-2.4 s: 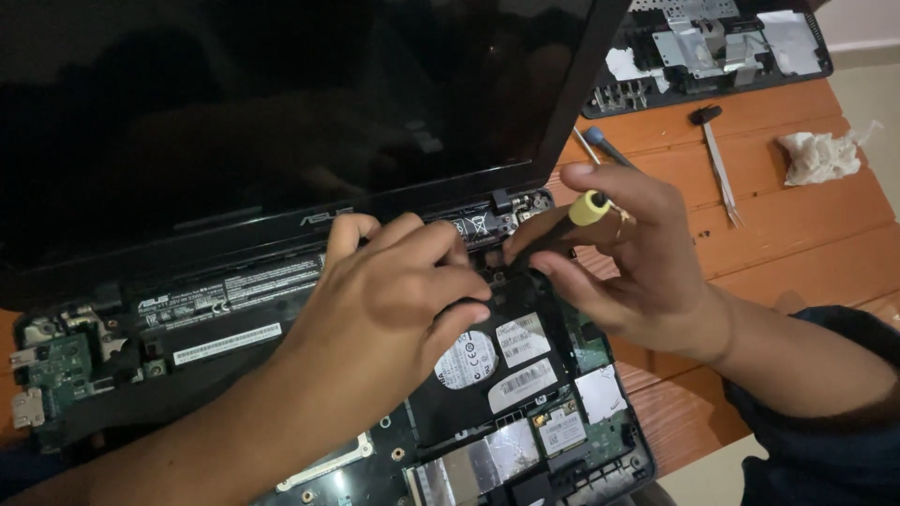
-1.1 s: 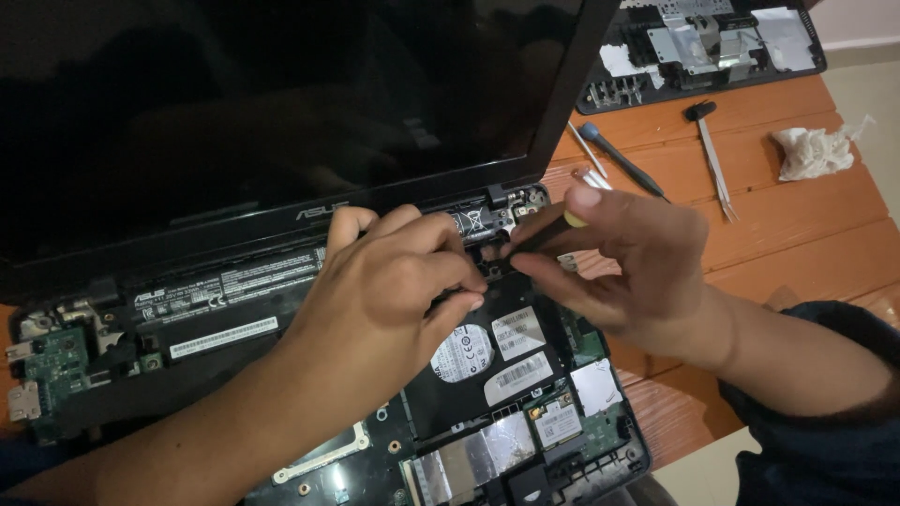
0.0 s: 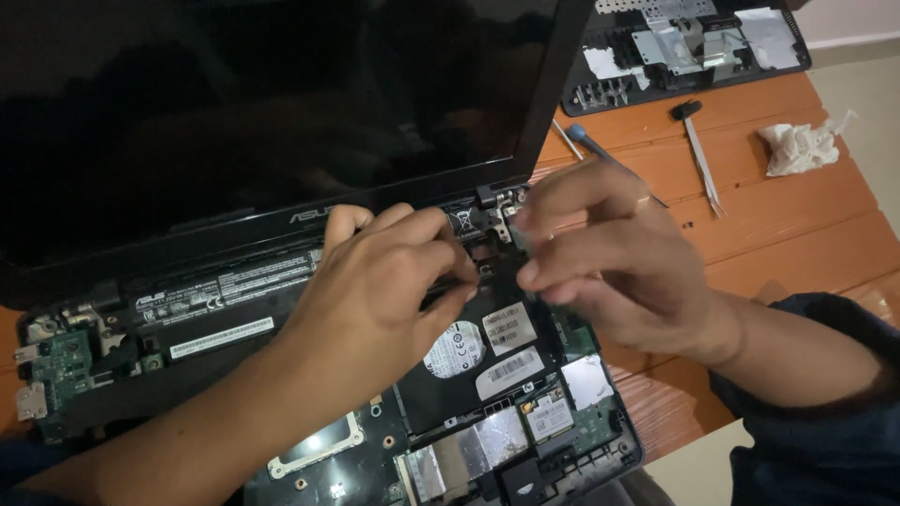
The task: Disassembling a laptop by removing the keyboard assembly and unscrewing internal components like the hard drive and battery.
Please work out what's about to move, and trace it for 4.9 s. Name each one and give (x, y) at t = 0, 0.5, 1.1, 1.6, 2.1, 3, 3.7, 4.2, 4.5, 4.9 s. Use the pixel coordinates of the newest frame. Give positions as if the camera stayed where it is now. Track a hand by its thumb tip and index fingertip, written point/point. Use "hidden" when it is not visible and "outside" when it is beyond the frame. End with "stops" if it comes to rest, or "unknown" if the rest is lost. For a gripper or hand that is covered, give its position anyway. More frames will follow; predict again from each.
black screwdriver with yellow cap: hidden (521, 262) (533, 268) (539, 265) (533, 268) (508, 286) (464, 287) (451, 279) (469, 347) (457, 353)
left hand: (470, 297)/(466, 294) (485, 277)/(504, 263) (510, 280)/(506, 273) (491, 297)/(490, 245) (489, 279)/(526, 247) (511, 290)/(500, 280) (525, 272)/(459, 277) (489, 281)/(445, 336) (494, 356)/(416, 401) (484, 368)/(405, 419)
right hand: (551, 276)/(533, 281) (571, 273)/(550, 251) (558, 298)/(539, 270) (555, 305)/(563, 266) (546, 303)/(541, 274) (551, 244)/(533, 224) (496, 275)/(497, 259) (485, 273)/(497, 259) (479, 268)/(499, 261) (486, 262)/(503, 263)

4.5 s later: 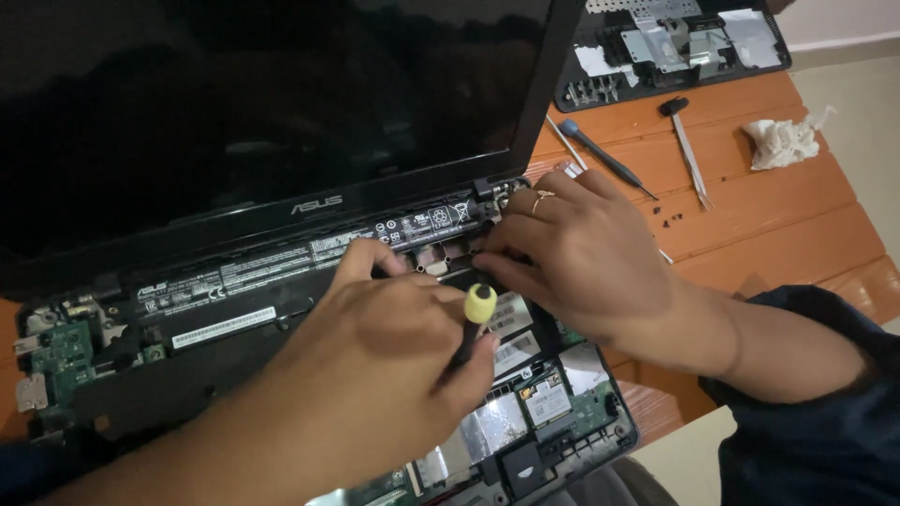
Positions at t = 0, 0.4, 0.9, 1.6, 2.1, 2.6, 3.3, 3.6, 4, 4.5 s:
black screwdriver with yellow cap: (468, 335) (456, 339) (444, 329) stops
left hand: (492, 342)/(417, 388) (484, 353)/(407, 405) (478, 358)/(381, 391) (480, 353)/(382, 384) (478, 352)/(380, 380) (479, 352)/(380, 375) (478, 349)/(381, 374) (477, 351)/(383, 373) (475, 357)/(390, 374) (477, 349)/(389, 373)

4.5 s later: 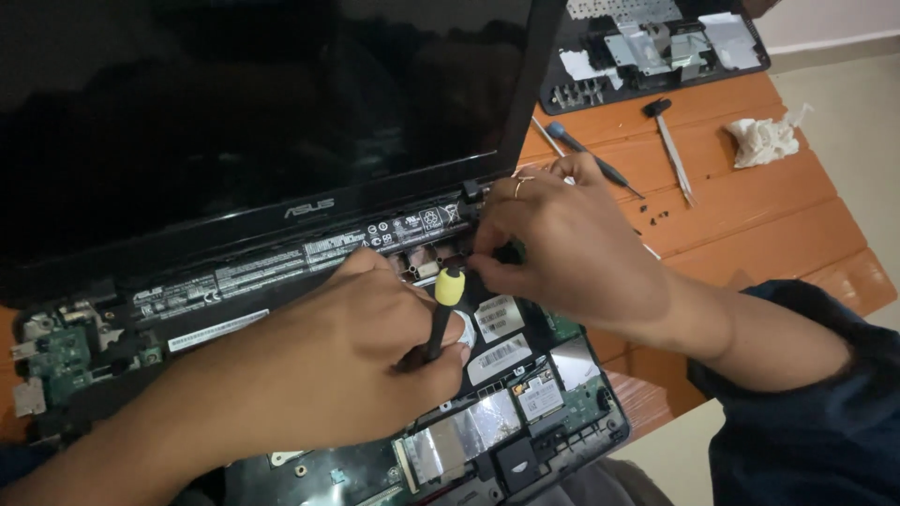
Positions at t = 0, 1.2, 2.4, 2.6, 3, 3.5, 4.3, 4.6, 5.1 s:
black screwdriver with yellow cap: (440, 320) (444, 326) (442, 323) (443, 323) (444, 321) (451, 326) (404, 304) (395, 353) (432, 427)
small black screw: hidden hidden hidden (468, 257) (479, 257) (664, 198) hidden hidden hidden
left hand: (470, 344)/(385, 369) (475, 348)/(375, 380) (473, 344)/(371, 375) (472, 344)/(370, 375) (470, 352)/(363, 383) (483, 349)/(379, 386) (414, 349)/(351, 324) (403, 381)/(312, 384) outside/(341, 469)
right hand: (474, 259)/(490, 257) (483, 251)/(491, 260) (468, 249)/(492, 252) (471, 247)/(494, 251) (490, 246)/(489, 259) (680, 196)/(684, 201) (513, 286)/(497, 226) (406, 469)/(383, 344) (417, 465)/(394, 388)

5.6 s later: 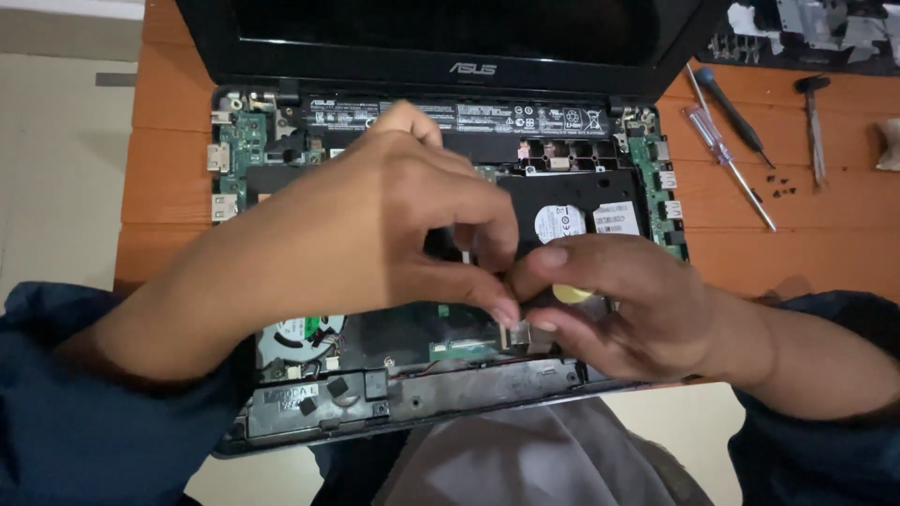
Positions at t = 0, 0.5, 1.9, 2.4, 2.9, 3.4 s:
black screwdriver with yellow cap: (551, 294) (540, 303) (612, 230) (610, 233) (630, 231) (579, 187)
black plastic insulating sheet: (401, 320) (401, 320) (401, 320) (393, 276) (405, 278) (440, 246)
left hand: (511, 332)/(485, 287) (490, 303)/(484, 290) (417, 335)/(477, 197) (449, 191)/(472, 176) (435, 129)/(487, 132) (446, 80)/(486, 86)
right hand: (544, 320)/(543, 256) (543, 319)/(541, 263) (599, 238)/(651, 165) (602, 242)/(648, 173) (622, 241)/(665, 159) (591, 208)/(565, 169)

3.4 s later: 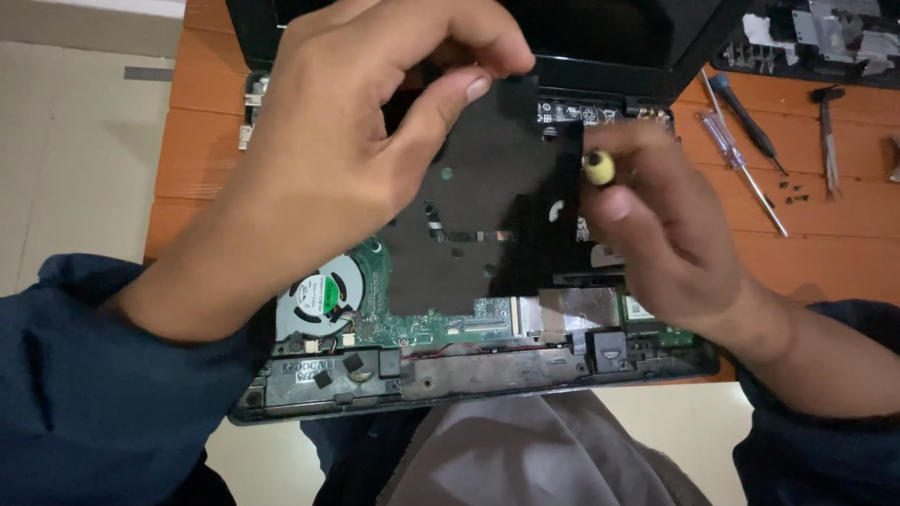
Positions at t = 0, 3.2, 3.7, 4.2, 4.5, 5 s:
black screwdriver with yellow cap: (596, 176) hidden hidden hidden (620, 211) (594, 279)
black plastic insulating sheet: (471, 204) hidden hidden hidden (817, 37) (817, 37)
left hand: (478, 60)/(515, 67) (475, 99)/(492, 92) (470, 102)/(489, 98) (494, 141)/(512, 138) (523, 252)/(536, 229) (536, 274)/(528, 261)

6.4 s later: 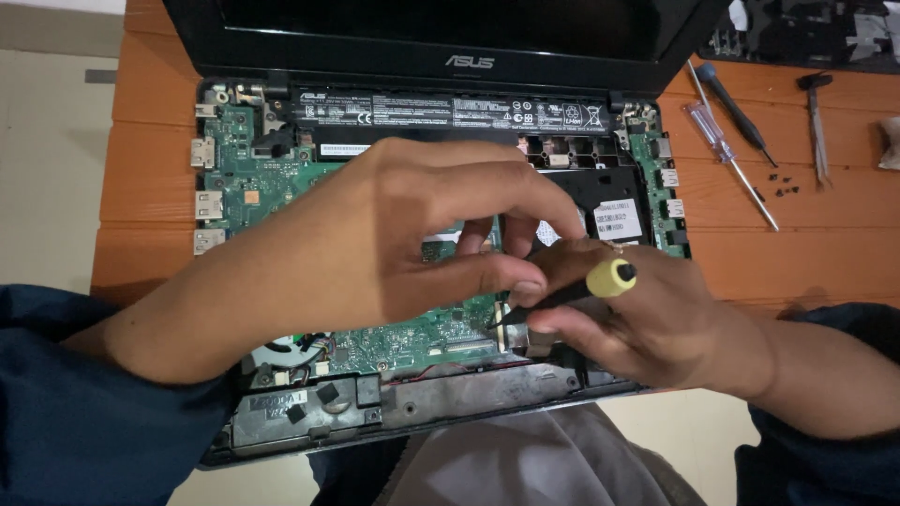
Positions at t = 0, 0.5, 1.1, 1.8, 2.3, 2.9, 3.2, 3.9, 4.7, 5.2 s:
black screwdriver with yellow cap: (570, 294) (567, 302) (556, 301) (564, 296) (557, 285) (549, 285) (551, 279) (561, 285) stops
left hand: (539, 271)/(577, 244) (550, 292)/(614, 270) (569, 323)/(561, 302) (579, 325)/(563, 301) (573, 327)/(558, 302) (577, 344)/(542, 294) (567, 322)/(556, 299) (562, 321)/(553, 312) (566, 315)/(544, 295) (559, 305)/(561, 303)
right hand: (536, 328)/(542, 289) (534, 337)/(555, 314) (540, 344)/(512, 296) (535, 339)/(522, 292) (530, 335)/(537, 315) (533, 330)/(518, 310) (534, 333)/(544, 299) (536, 336)/(543, 325) (525, 336)/(513, 299) (532, 325)/(555, 317)

